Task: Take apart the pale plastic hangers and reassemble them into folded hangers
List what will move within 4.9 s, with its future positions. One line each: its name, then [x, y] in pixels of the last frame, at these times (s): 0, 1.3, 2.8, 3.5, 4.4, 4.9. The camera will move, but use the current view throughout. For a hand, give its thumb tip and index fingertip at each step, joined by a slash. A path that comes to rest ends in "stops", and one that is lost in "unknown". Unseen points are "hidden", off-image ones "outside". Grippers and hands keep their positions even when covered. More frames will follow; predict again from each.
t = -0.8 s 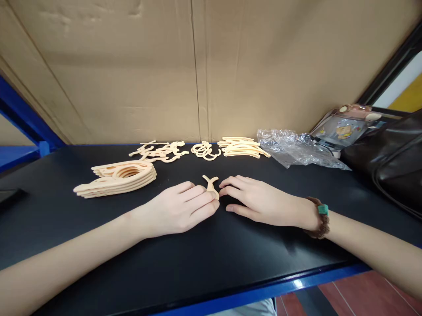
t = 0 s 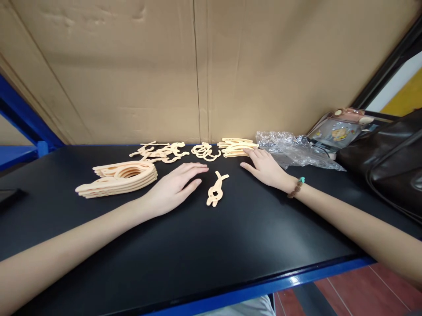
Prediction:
pale plastic hanger hook: hidden [208, 170] [191, 189] [223, 179] [227, 176] [233, 172]
curved pale plastic hanger arm: hidden [232, 164] [219, 209] [218, 208] [217, 193] [213, 200]
curved pale plastic hanger arm: hidden [236, 163] [225, 208] [235, 192] stops
left hand: [202, 181]/[209, 171] [206, 169]/[207, 173] [183, 177]/[189, 178] [202, 187]/[208, 185] [192, 178]/[192, 185] [204, 195]/[211, 192]
right hand: [242, 163]/[242, 149] [240, 168]/[241, 169] [225, 205]/[220, 202] [230, 186]/[222, 183] [231, 179]/[231, 182] [236, 174]/[226, 175]

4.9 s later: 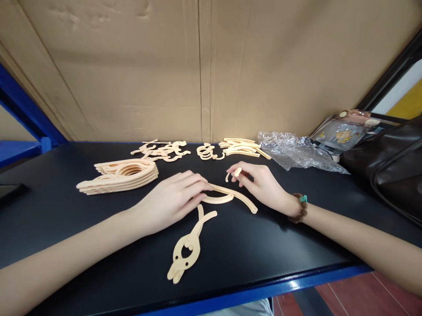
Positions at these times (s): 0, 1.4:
curved pale plastic hanger arm: [212, 200] [185, 201]
left hand: [204, 195]/[211, 193] [213, 204]/[198, 208]
right hand: [237, 174]/[227, 175] [226, 185]/[224, 180]

